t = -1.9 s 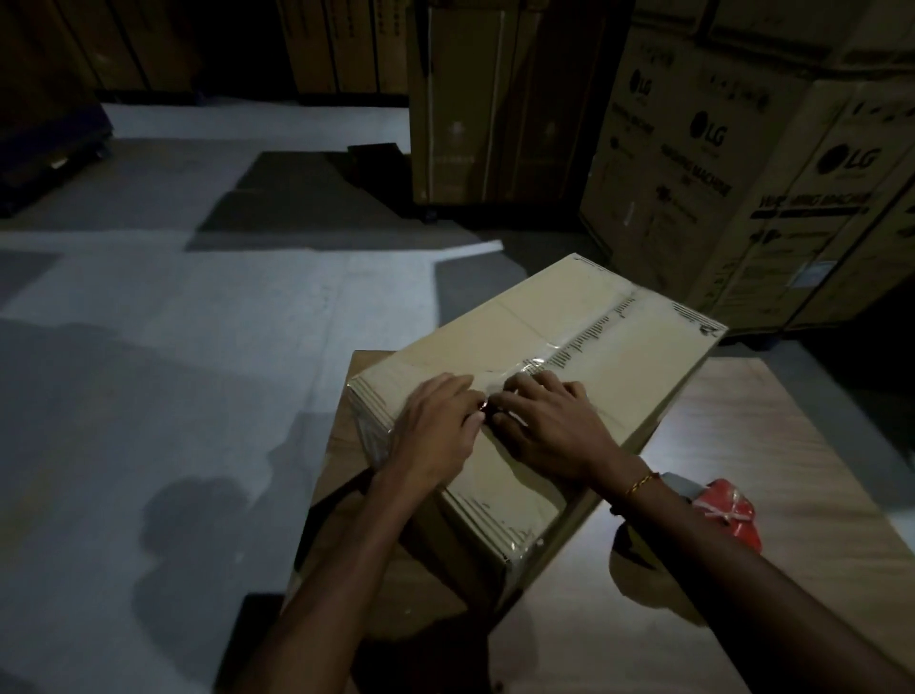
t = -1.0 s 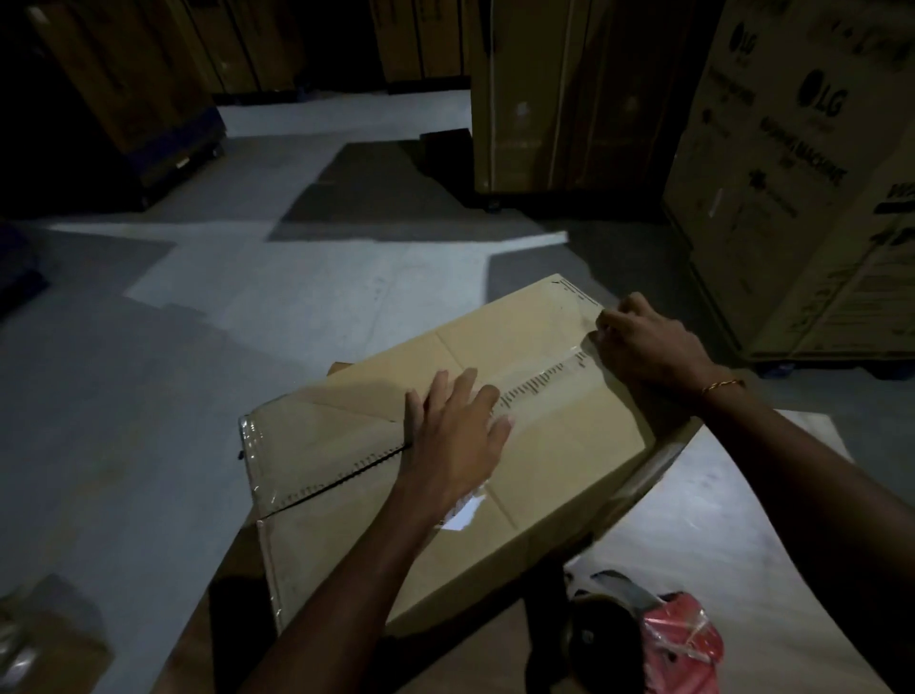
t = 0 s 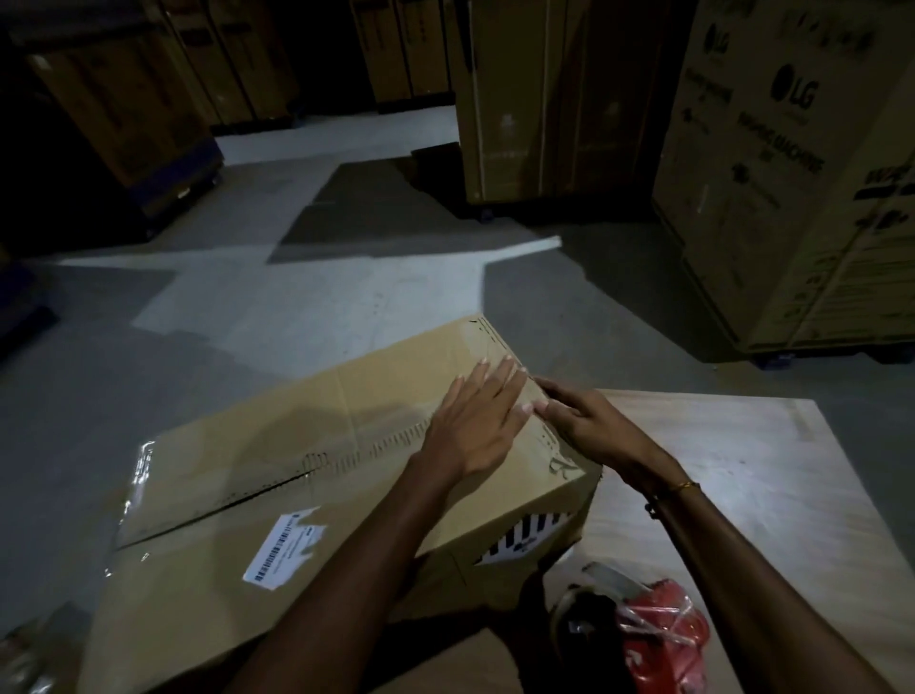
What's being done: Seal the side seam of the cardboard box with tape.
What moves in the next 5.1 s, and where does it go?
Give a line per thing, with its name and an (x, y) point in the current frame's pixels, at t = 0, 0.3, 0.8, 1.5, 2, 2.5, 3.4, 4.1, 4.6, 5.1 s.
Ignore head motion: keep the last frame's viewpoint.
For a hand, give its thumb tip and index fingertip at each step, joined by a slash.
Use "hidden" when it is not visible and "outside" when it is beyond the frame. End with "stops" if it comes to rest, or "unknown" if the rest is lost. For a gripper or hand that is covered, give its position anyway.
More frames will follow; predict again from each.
cardboard box with white barcode label: (347, 512) (304, 547) (286, 544) (267, 543) (267, 543) (267, 543) (299, 575) (292, 570) (313, 559) (298, 541)
red and black tape dispenser: (636, 637) (636, 637) (636, 637) (627, 649) (634, 635) (668, 590) (712, 367) (569, 333) (525, 364) (493, 364)
left hand: (529, 399)/(522, 363) (497, 390)/(497, 389) (487, 396)/(493, 403) (570, 552)/(577, 511) (560, 542)/(572, 512) (521, 519)/(561, 511) (538, 403)/(566, 429) (478, 389)/(482, 380) (412, 340)/(415, 353) (396, 339)/(393, 361)
right hand: (536, 397)/(522, 376) (503, 412)/(485, 391) (503, 435)/(488, 442) (628, 675)/(623, 656) outside/(672, 655) (660, 673)/(712, 609) (681, 447)/(720, 405) (537, 411)/(597, 350) (498, 443)/(542, 375) (471, 424)/(511, 364)

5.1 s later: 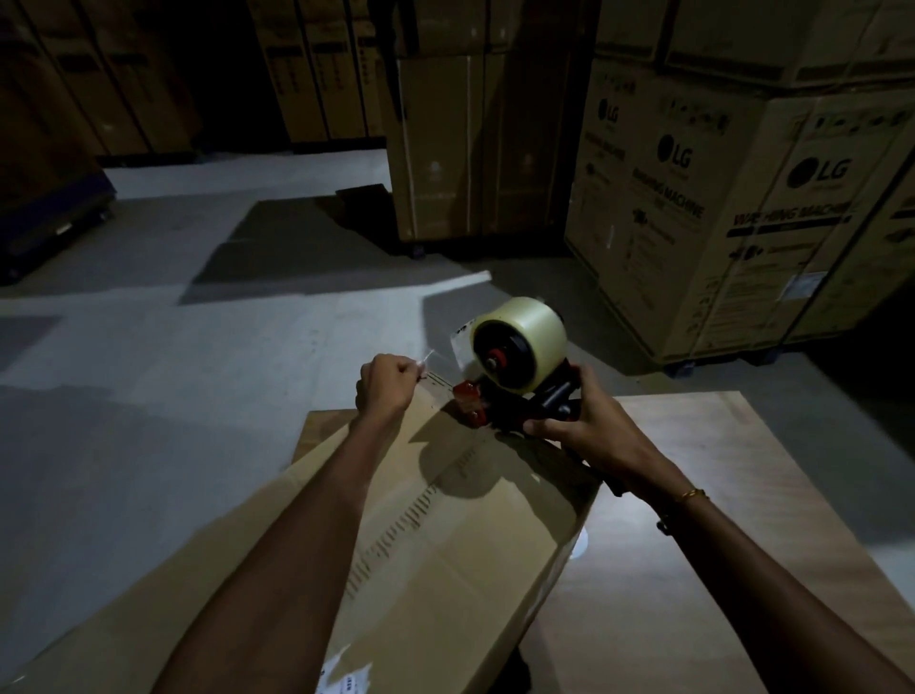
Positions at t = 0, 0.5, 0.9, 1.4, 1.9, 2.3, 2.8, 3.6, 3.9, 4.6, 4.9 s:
cardboard box with white barcode label: (365, 572) (365, 572) (365, 572) (365, 572) (365, 572) (365, 572) (354, 573) (354, 611) (365, 618) (382, 666) (382, 666)
red and black tape dispenser: (518, 375) (515, 372) (519, 374) (521, 374) (518, 378) (504, 377) (550, 398) (570, 412) (605, 428) (654, 455) (646, 450)
left hand: (418, 361)/(418, 381) (421, 363)/(422, 382) (430, 373)/(417, 380) (413, 364)/(413, 383) (442, 376)/(420, 352) (437, 419)/(426, 358) (467, 393)/(433, 357) (507, 431)/(466, 382) (525, 428)/(476, 382) (592, 521)/(581, 449) (603, 530)/(579, 447)
right hand: (526, 425)/(550, 369) (527, 423)/(548, 371) (527, 426)/(551, 378) (527, 427)/(552, 375) (528, 430)/(551, 371) (523, 426)/(542, 363) (569, 452)/(586, 376) (583, 471)/(609, 395) (621, 489)/(648, 424) (652, 519)/(689, 470) (642, 513)/(683, 459)

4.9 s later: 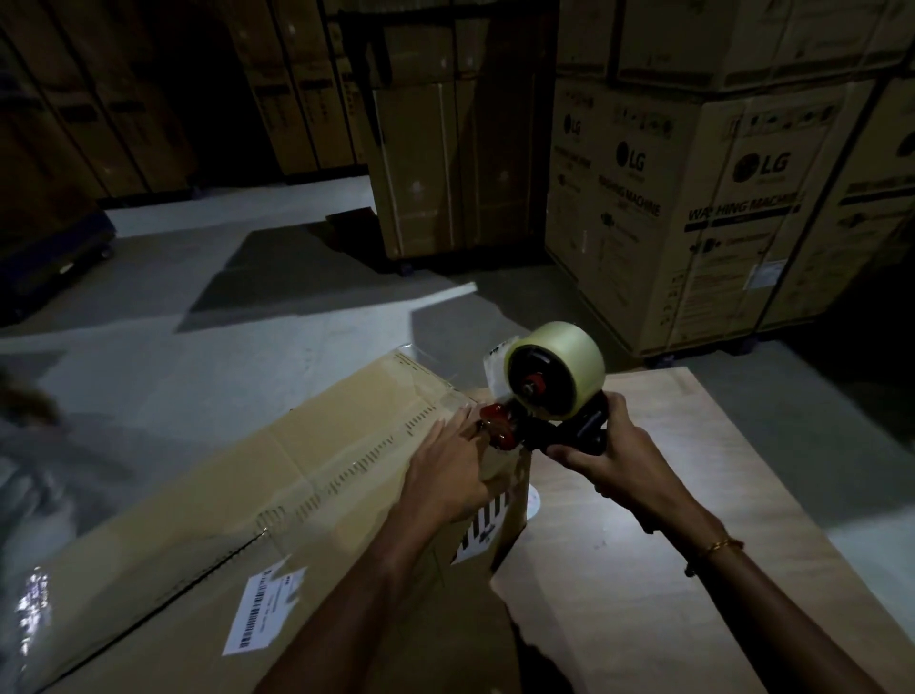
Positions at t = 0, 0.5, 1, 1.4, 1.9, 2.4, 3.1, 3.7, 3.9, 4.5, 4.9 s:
red and black tape dispenser: (550, 396) (525, 385) (544, 405) (555, 427) (546, 416) (543, 401) (529, 406) (529, 401) (522, 402) (547, 430) (604, 518)
left hand: (521, 470)/(503, 404) (501, 454)/(488, 417) (495, 452)/(488, 393) (497, 464)/(501, 423) (468, 389)/(477, 386) (564, 342)/(536, 347) (524, 362)/(508, 345) (538, 340)/(514, 341) (527, 348)/(508, 343) (556, 404)/(525, 373) (587, 564)/(568, 471)
right hand: (547, 448)/(582, 402) (522, 438)/(561, 389) (545, 462)/(587, 410) (563, 482)/(598, 432) (560, 471)/(591, 418) (563, 444)/(580, 398) (552, 450)/(575, 392) (558, 438)/(570, 383) (551, 444)/(567, 401) (566, 484)/(589, 418) (628, 549)/(630, 496)

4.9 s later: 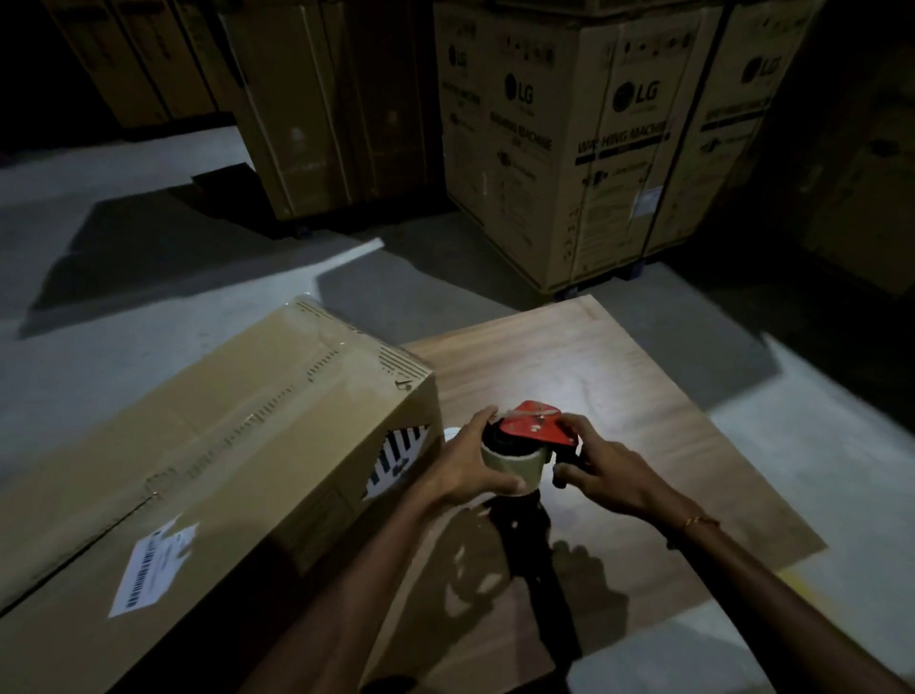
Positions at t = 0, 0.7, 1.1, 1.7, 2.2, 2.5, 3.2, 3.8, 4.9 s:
red and black tape dispenser: (532, 444) (556, 481) stops
left hand: (522, 488)/(494, 407) (500, 497)/(510, 429) (426, 367)/(376, 353) (433, 411)/(383, 364) (435, 406)/(427, 377) (413, 387)/(414, 370) (366, 336)/(370, 346) (328, 303)/(324, 319) (329, 305)/(330, 331)
right hand: (556, 467)/(553, 418) (581, 464)/(574, 451) (476, 406)/(470, 395) (433, 369)/(432, 404) (429, 380)/(433, 398) (445, 391)/(443, 380) (402, 377)/(413, 381) (401, 377)/(403, 384) (386, 375)/(374, 362)

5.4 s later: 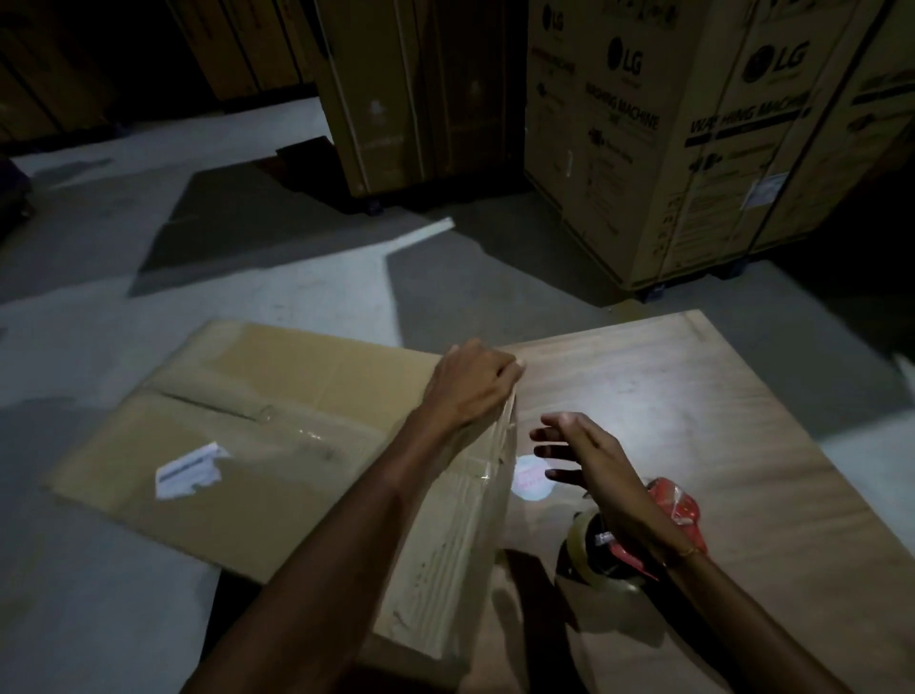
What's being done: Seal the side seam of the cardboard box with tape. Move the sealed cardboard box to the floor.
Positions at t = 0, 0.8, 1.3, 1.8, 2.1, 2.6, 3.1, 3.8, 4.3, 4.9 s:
cardboard box with white barcode label: (307, 472) (354, 485) (338, 532) (254, 660) outside outside outside outside outside outside
left hand: (513, 358)/(501, 382) (373, 478)/(350, 443) (282, 540)/(248, 500) (148, 674)/(137, 590) outside/(101, 648) outside outside outside outside outside
right hand: (563, 415)/(538, 421) (468, 435)/(469, 400) (431, 511)/(444, 427) (358, 654)/(400, 549) outside/(383, 610) outside outside outside outside outside

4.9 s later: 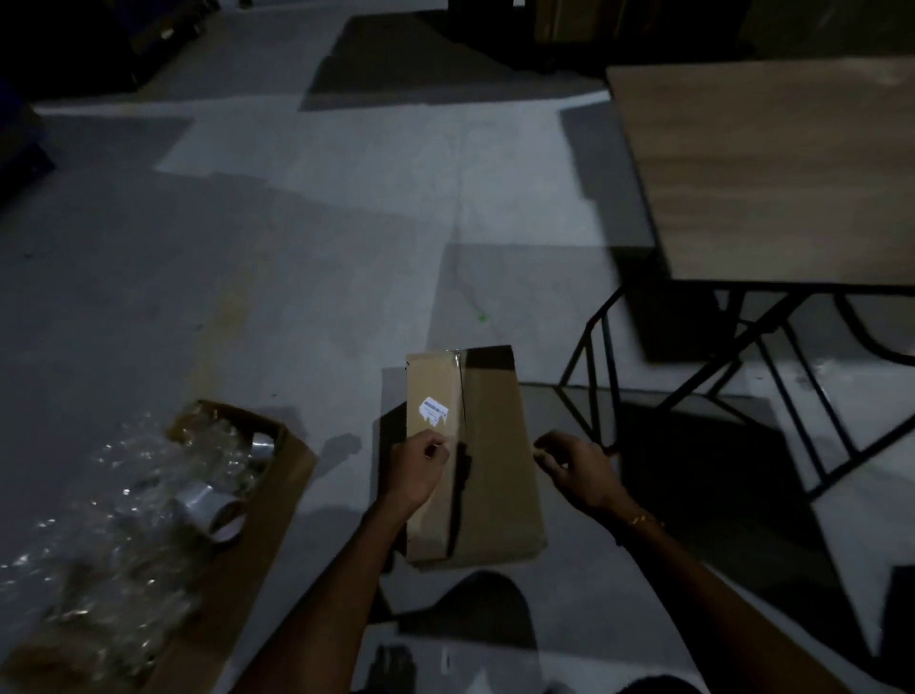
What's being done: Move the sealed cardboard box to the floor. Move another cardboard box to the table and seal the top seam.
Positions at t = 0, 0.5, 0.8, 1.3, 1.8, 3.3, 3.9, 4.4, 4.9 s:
plain cardboard box with worn flaps: hidden hidden hidden hidden hidden hidden outside outside (891, 43)
left hand: (443, 446)/(447, 446) (585, 334)/(600, 340) outside outside unknown
right hand: (536, 453)/(537, 449) (799, 368)/(777, 354) outside unknown

